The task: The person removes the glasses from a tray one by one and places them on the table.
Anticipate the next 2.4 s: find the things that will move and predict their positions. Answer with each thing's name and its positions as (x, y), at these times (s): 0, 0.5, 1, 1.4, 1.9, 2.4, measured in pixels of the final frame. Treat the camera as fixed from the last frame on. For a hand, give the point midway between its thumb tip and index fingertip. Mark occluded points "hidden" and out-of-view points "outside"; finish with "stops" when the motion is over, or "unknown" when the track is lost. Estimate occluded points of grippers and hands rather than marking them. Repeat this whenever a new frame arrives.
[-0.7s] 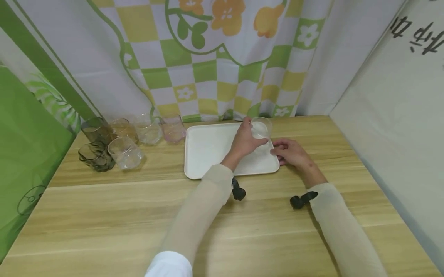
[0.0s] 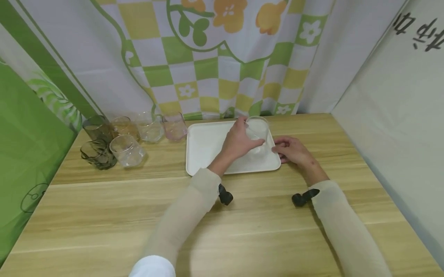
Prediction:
clear drinking glass: (257, 135) (240, 135) (208, 140) (180, 142) (170, 146) hidden
left hand: (258, 129) (244, 130) (213, 134) (187, 139) (174, 140) unknown

